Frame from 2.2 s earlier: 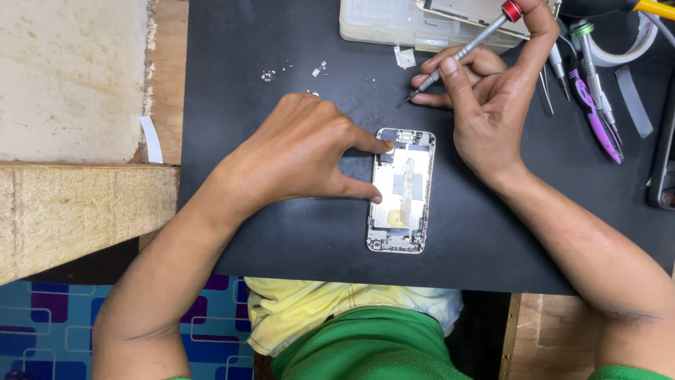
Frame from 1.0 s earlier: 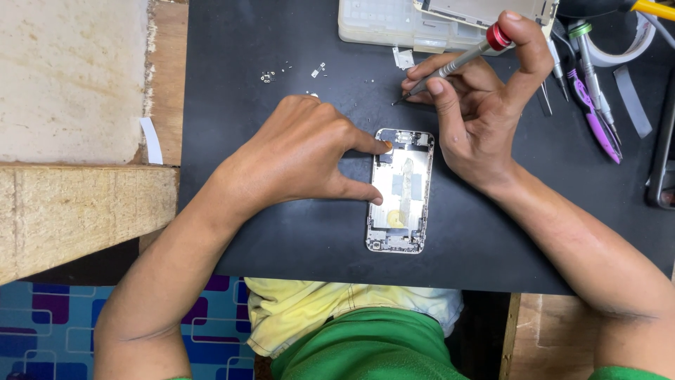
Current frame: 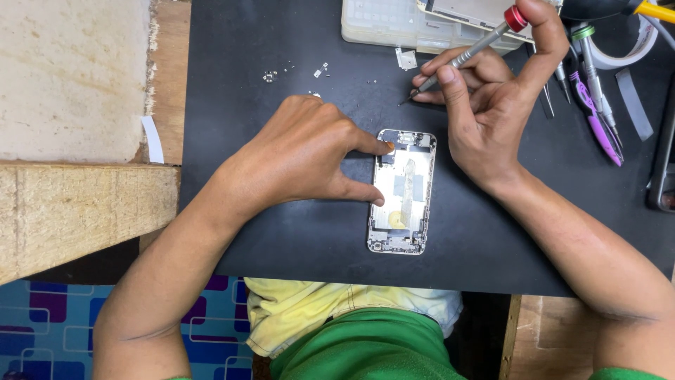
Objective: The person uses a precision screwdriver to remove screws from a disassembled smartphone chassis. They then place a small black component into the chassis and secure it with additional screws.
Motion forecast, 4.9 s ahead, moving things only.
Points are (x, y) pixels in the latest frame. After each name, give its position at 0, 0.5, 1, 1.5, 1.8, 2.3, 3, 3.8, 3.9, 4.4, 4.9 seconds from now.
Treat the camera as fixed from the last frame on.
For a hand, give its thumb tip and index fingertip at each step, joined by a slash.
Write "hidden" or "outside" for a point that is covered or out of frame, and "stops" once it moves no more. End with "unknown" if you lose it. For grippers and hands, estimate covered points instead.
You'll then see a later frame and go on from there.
silver precision screwdriver with red cap: (463, 58) (476, 69) (458, 119) (455, 120) (452, 122) (435, 143) (441, 139) (472, 113) (463, 83) (436, 91) (437, 88)
right hand: (442, 64)/(517, 15) (450, 75)/(539, 22) (441, 130)/(504, 96) (440, 128)/(503, 95) (438, 129)/(495, 98) (423, 153)/(468, 132) (423, 148)/(473, 124) (446, 113)/(516, 95) (434, 86)/(451, 67) (415, 94)/(473, 66) (421, 92)/(483, 58)

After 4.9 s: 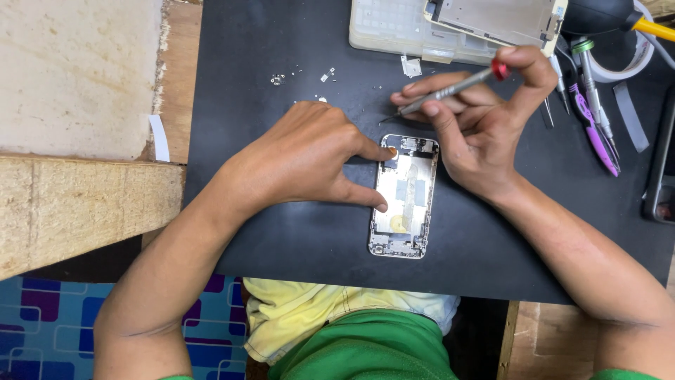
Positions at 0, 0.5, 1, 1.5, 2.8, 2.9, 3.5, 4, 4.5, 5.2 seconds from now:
silver precision screwdriver with red cap: (443, 94) (462, 65) (466, 63) (467, 64) (446, 145) (445, 145) (428, 147) (421, 155) (423, 151) (427, 145)
right hand: (427, 98)/(490, 65) (449, 72)/(517, 16) (450, 72)/(519, 17) (452, 71)/(521, 18) (430, 152)/(482, 124) (429, 154)/(482, 125) (405, 164)/(443, 132) (409, 163)/(430, 150) (411, 157)/(435, 141) (402, 157)/(436, 126)

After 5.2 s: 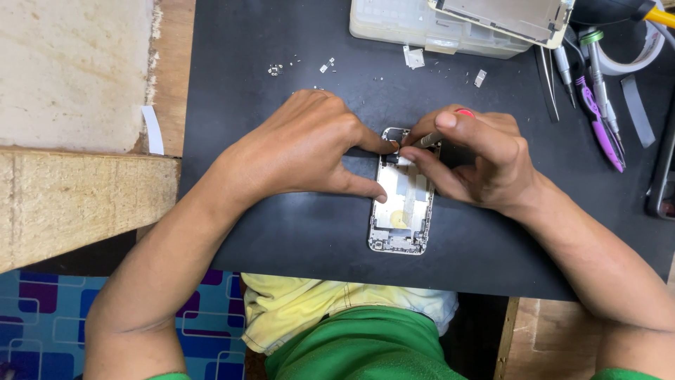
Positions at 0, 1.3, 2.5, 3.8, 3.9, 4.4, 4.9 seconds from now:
silver precision screwdriver with red cap: (432, 137) (495, 70) (467, 67) (470, 65) (470, 64) (469, 68) (456, 133)
left hand: (384, 199)/(392, 148) (387, 184)/(386, 160) (374, 188)/(379, 153) stops
right hand: (405, 150)/(444, 118) (464, 73)/(558, 29) (453, 60)/(504, 37) (461, 55)/(514, 30) (461, 53)/(516, 30) (459, 57)/(517, 30) (444, 136)/(506, 108)

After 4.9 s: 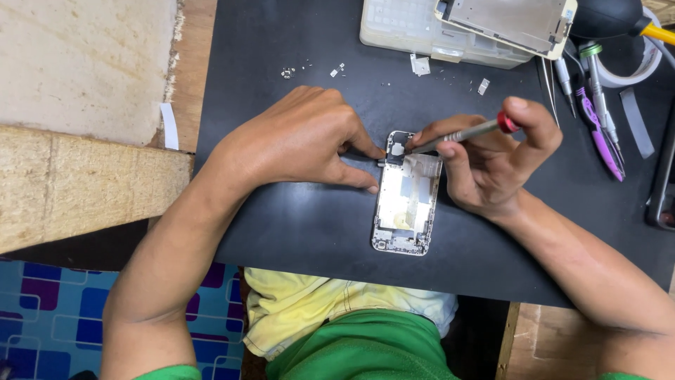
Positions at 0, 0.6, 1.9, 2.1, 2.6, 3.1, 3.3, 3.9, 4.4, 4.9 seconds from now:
silver precision screwdriver with red cap: (459, 136) (441, 147) (422, 149) (422, 147) (421, 145) (417, 148) (418, 146) (421, 149) (415, 156) (520, 92)
left hand: (375, 192)/(381, 156) (376, 191)/(384, 159) (375, 191)/(382, 161) (376, 191)/(381, 162) (376, 192)/(382, 163) (377, 192)/(380, 164) (375, 192)/(381, 162) (377, 193)/(379, 164) (377, 191)/(382, 161) (383, 186)/(397, 148)
right hand: (447, 140)/(506, 112) (431, 157)/(473, 134) (406, 161)/(447, 127) (400, 158)/(444, 122) (397, 157)/(438, 119) (393, 162)/(432, 125) (397, 155)/(435, 120) (399, 155)/(437, 130) (389, 165)/(426, 135) (490, 91)/(588, 43)

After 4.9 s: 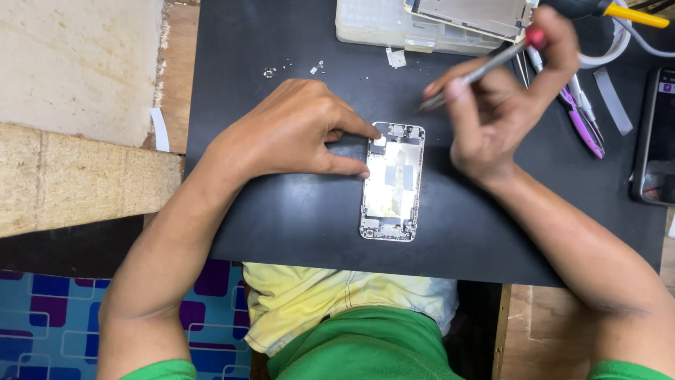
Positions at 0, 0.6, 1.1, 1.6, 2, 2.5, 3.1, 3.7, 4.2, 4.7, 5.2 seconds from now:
silver precision screwdriver with red cap: (482, 72) (555, 31) (553, 87) stops
open white smartphone chassis: (392, 182) (392, 182) (392, 182) (392, 182) (392, 182) (392, 182) (414, 180) (407, 147) stops
left hand: (365, 174)/(376, 137) (391, 187)/(372, 152) (413, 192)/(391, 146) (416, 184)/(401, 146) (423, 174)/(419, 138) (410, 264)/(374, 167) (405, 246)/(393, 177) (354, 177)/(387, 123) unknown
right hand: (458, 75)/(540, 20) outside/(572, 1) (555, 103)/(561, 88) (551, 105)/(567, 90) (494, 178)/(501, 152) (445, 188)/(448, 129) (450, 192)/(454, 118) (446, 186)/(457, 121) (449, 190)/(466, 120) (443, 183)/(453, 132) (445, 186)/(458, 131)

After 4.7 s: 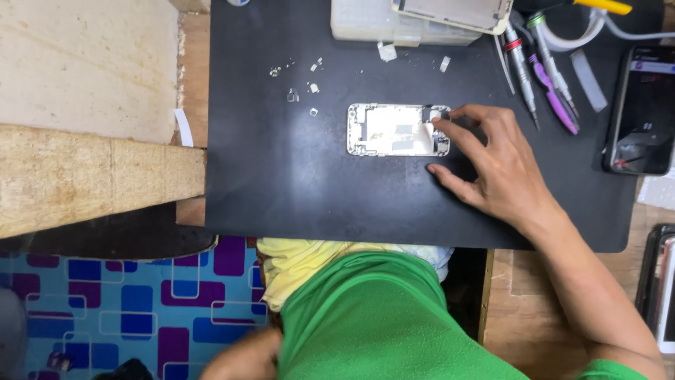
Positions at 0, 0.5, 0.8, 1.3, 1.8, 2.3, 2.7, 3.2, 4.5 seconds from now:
left hand: (261, 364)/(257, 367) (281, 359)/(288, 349) (277, 352)/(281, 354) (281, 306)/(286, 297) (397, 123)/(390, 98) (371, 51)/(369, 31) (279, 17)/outside (262, 5)/(282, 6) outside/(260, 24)
right hand: (431, 166)/(437, 122) (433, 168)/(441, 121) (434, 167)/(447, 116) (471, 106)/(490, 55) outside outside outside outside outside

